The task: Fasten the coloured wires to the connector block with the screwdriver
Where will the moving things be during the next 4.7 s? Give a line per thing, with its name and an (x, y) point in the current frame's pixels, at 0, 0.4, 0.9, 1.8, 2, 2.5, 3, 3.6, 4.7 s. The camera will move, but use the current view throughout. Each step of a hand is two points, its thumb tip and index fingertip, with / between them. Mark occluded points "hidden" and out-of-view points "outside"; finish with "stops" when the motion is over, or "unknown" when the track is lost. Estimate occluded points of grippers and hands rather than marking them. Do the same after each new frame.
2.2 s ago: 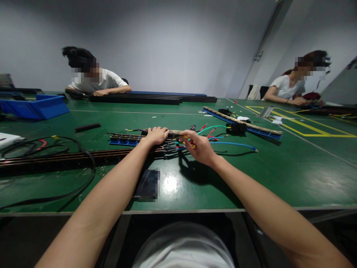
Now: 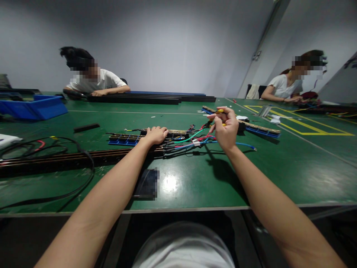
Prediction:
yellow-handled pliers: (217, 118) (212, 119) (207, 124) (195, 130) (192, 132) (192, 134) (188, 138) (197, 131) (202, 125)
bundle of coloured wires: (199, 141) (199, 141) (199, 141) (195, 141) (196, 142) (197, 141) (205, 135) (198, 142) (197, 142)
right hand: (215, 116)/(217, 110) (209, 120)/(212, 113) (202, 124)/(208, 117) (188, 137)/(192, 126) (189, 143)/(188, 127) (199, 141)/(186, 131) (194, 142)/(179, 141) (199, 135)/(192, 126) (203, 130)/(198, 121)

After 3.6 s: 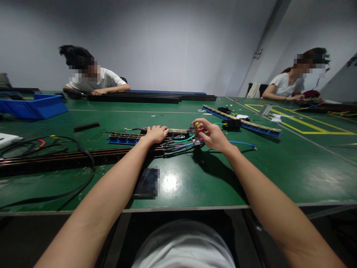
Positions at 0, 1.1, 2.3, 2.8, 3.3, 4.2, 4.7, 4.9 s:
yellow-handled pliers: (197, 130) (202, 124) (182, 146) (204, 125) (195, 127) (193, 128) (185, 137) (177, 145)
bundle of coloured wires: (199, 141) (198, 141) (203, 134) (197, 140) stops
right hand: (199, 134)/(192, 125) (203, 129)/(198, 120) (192, 152)/(176, 148) (206, 131)/(201, 120) (195, 134)/(196, 118) (191, 130)/(192, 120) (185, 140)/(181, 133) (182, 150)/(170, 148)

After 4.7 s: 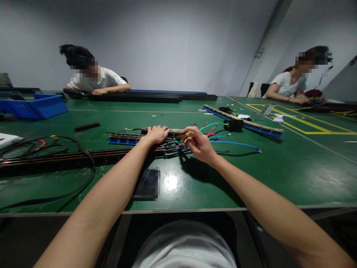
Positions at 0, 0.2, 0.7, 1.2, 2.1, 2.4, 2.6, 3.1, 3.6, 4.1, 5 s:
yellow-handled pliers: (187, 138) (178, 147) (215, 119) (193, 136) (209, 124) (203, 129) (198, 133) (192, 140) (215, 119) (195, 127) (187, 137)
bundle of coloured wires: (209, 137) (209, 137) (209, 137) (203, 138) (202, 141) (201, 141) (204, 139) (209, 135) (214, 138) stops
left hand: (169, 130)/(167, 132) (169, 130)/(167, 131) (169, 130)/(168, 131) (169, 130)/(167, 131) (169, 130)/(168, 131) (169, 130)/(168, 131) (170, 130)/(168, 131) (170, 130)/(168, 131) (170, 130)/(168, 131) (171, 129)/(170, 130) (190, 140)/(186, 142)
right hand: (187, 141)/(182, 133) (183, 151)/(171, 149) (213, 120)/(214, 113) (196, 137)/(189, 133) (206, 121)/(207, 120) (197, 128)/(199, 128) (193, 135)/(193, 133) (187, 146)/(188, 150) (213, 114)/(213, 111) (195, 124)/(194, 120) (182, 144)/(184, 130)

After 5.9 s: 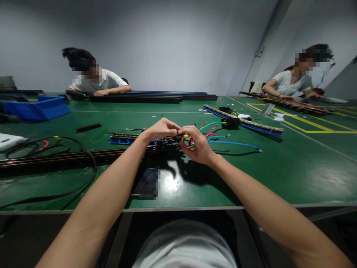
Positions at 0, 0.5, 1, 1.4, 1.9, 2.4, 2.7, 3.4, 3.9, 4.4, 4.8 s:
yellow-handled pliers: (187, 141) (184, 138) (195, 125) (195, 127) (190, 132) (186, 136) (206, 119) (213, 117) (212, 119) (206, 124) (199, 131)
bundle of coloured wires: (211, 136) (211, 136) (211, 136) (211, 136) (211, 136) (211, 136) (211, 136) (211, 136) (211, 136) (211, 136) (197, 140)
left hand: (183, 131)/(181, 136) (163, 125)/(159, 132) (166, 127)/(160, 123) (168, 131)/(162, 130) stops
right hand: (182, 143)/(178, 135) (182, 142)/(176, 132) (196, 128)/(199, 116) (194, 132)/(194, 119) (188, 138)/(184, 126) (189, 144)/(178, 133) (208, 127)/(206, 111) (215, 125)/(212, 109) (215, 127)/(210, 112) (209, 132)/(201, 122) (204, 136)/(191, 127)

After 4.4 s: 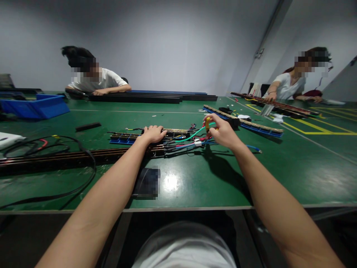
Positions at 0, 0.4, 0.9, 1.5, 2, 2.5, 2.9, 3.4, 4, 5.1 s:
yellow-handled pliers: (208, 124) (201, 131) (215, 117) (207, 122) (185, 155) (206, 122) (207, 119) (189, 137) (178, 150) (212, 119)
bundle of coloured wires: (200, 140) (199, 139) (199, 140) (199, 140) (204, 133) (199, 141) stops
right hand: (210, 131)/(203, 122) (206, 136)/(193, 127) (214, 127)/(211, 112) (212, 131)/(207, 115) (191, 160)/(173, 155) (209, 130)/(202, 115) (206, 128)/(206, 112) (187, 142)/(183, 131) (183, 152)/(169, 150) (211, 124)/(210, 112)

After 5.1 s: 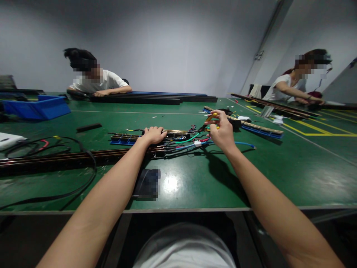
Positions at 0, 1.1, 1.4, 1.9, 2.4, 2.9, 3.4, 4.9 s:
yellow-handled pliers: (212, 121) (216, 119) (211, 120) (192, 137) (185, 144) (180, 144) (195, 133) (181, 148)
bundle of coloured wires: (199, 141) (199, 141) (199, 141) (203, 139) (208, 136) (207, 135) (200, 141) (206, 136)
right hand: (211, 126)/(210, 114) (219, 123)/(218, 110) (213, 127)/(209, 114) (194, 146)/(186, 133) (190, 150)/(178, 142) (186, 151)/(176, 148) (194, 138)/(187, 131) (186, 155)/(173, 146)

